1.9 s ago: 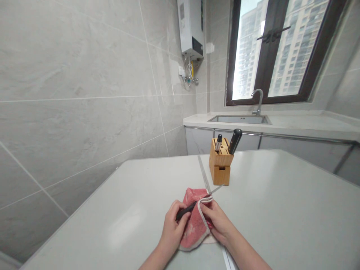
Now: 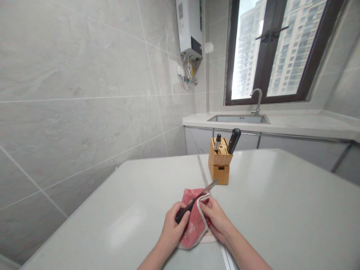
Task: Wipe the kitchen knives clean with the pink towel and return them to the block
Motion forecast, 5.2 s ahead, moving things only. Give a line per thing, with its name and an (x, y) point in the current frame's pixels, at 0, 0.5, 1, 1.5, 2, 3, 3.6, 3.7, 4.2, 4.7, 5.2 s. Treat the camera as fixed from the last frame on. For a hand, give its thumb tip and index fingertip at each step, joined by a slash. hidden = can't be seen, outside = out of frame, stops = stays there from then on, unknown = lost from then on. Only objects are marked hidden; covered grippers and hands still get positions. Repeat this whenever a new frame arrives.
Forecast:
small black-handled knife: (196, 200) (197, 201) (197, 202) (196, 200) (195, 200) (188, 194) (195, 200) (195, 201) (196, 201) (189, 194) (189, 195)
left hand: (190, 211)/(189, 214) (191, 213)/(188, 216) (190, 213)/(190, 217) (189, 212)/(191, 216) (189, 212)/(190, 217) (183, 207)/(186, 213) (190, 211)/(190, 218) (190, 212)/(189, 218) (190, 212)/(190, 218) (184, 206)/(187, 213) (184, 207)/(187, 214)

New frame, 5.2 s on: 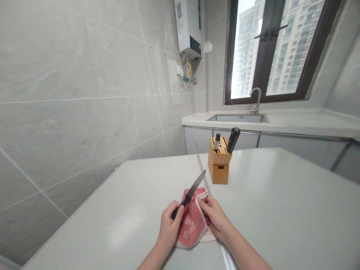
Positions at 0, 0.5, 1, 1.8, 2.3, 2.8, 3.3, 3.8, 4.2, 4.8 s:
small black-handled knife: (188, 194) (193, 199) (195, 201) (194, 199) (188, 194) (189, 194) (189, 194) (188, 194) (190, 195) (195, 201)
left hand: (184, 206)/(186, 213) (188, 210)/(188, 217) (190, 212)/(189, 217) (188, 211)/(190, 216) (183, 206)/(186, 213) (184, 206)/(187, 212) (184, 205)/(187, 212) (183, 205)/(186, 213) (185, 207)/(187, 215) (191, 212)/(190, 217)

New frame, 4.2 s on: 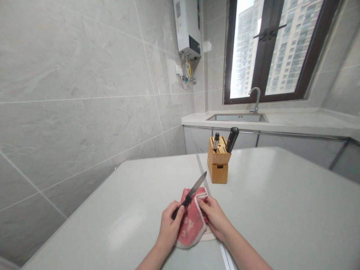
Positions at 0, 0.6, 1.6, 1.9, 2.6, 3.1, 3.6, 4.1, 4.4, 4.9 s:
small black-handled knife: (190, 195) (195, 200) (193, 196) (188, 191) (198, 196) (201, 193) stops
left hand: (184, 206)/(186, 214) (190, 212)/(189, 217) (185, 206)/(187, 215) (180, 204)/(184, 214) (180, 204)/(188, 213) (183, 204)/(186, 222) (186, 208)/(187, 226) (190, 212)/(189, 225) (190, 214)/(187, 224) (193, 216)/(185, 222)

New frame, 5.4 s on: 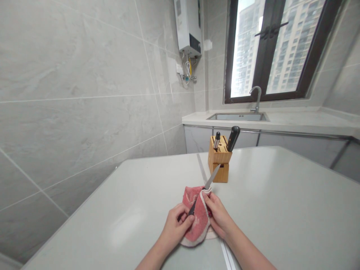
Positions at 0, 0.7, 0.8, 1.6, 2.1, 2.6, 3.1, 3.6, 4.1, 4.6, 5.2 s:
left hand: (194, 216)/(190, 221) (193, 215)/(190, 223) (193, 215)/(190, 223) (191, 214)/(192, 225) (190, 213)/(192, 228) (190, 212)/(193, 224) (190, 211)/(192, 221) (189, 210)/(193, 221) (189, 209)/(193, 219) (187, 207)/(186, 222) (186, 204)/(185, 222)
right hand: (202, 194)/(198, 191) (202, 194)/(198, 191) (202, 194)/(197, 191) (199, 196)/(196, 196) (194, 203)/(192, 202) (192, 205)/(192, 204) (193, 203)/(192, 202) (193, 205)/(192, 201) (192, 207)/(192, 201) (194, 203)/(194, 200) (200, 195)/(197, 192)

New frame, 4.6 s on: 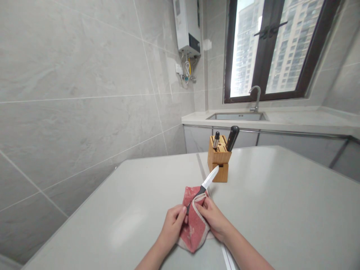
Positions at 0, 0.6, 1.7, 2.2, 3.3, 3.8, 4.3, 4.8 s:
small black-handled knife: (202, 190) (202, 190) (202, 188) (201, 187) (187, 187) (180, 192) (173, 194) (166, 194)
pink towel: (195, 221) (195, 219) (196, 219) (195, 219) (192, 226) stops
left hand: (187, 207)/(186, 222) (185, 205)/(184, 222) (188, 209)/(190, 219) (191, 213)/(190, 220) (182, 202)/(186, 198) (185, 204)/(189, 203) (179, 203)/(182, 197) (173, 198)/(172, 193)
right hand: (194, 203)/(193, 200) (199, 195)/(196, 192) (202, 192)/(196, 192) (199, 195)/(194, 192) (189, 208)/(182, 205) (186, 216)/(182, 222) (185, 214)/(182, 218) (188, 206)/(181, 211)

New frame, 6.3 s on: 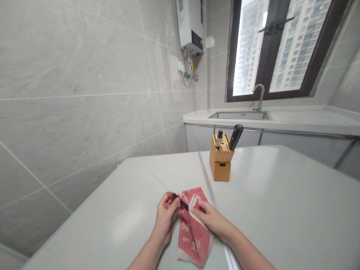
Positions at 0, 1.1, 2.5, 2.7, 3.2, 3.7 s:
left hand: (179, 198)/(178, 198) (179, 198)/(180, 189) (177, 197)/(176, 194) (177, 197)/(176, 193) (174, 194)/(173, 190) (175, 195)/(175, 187)

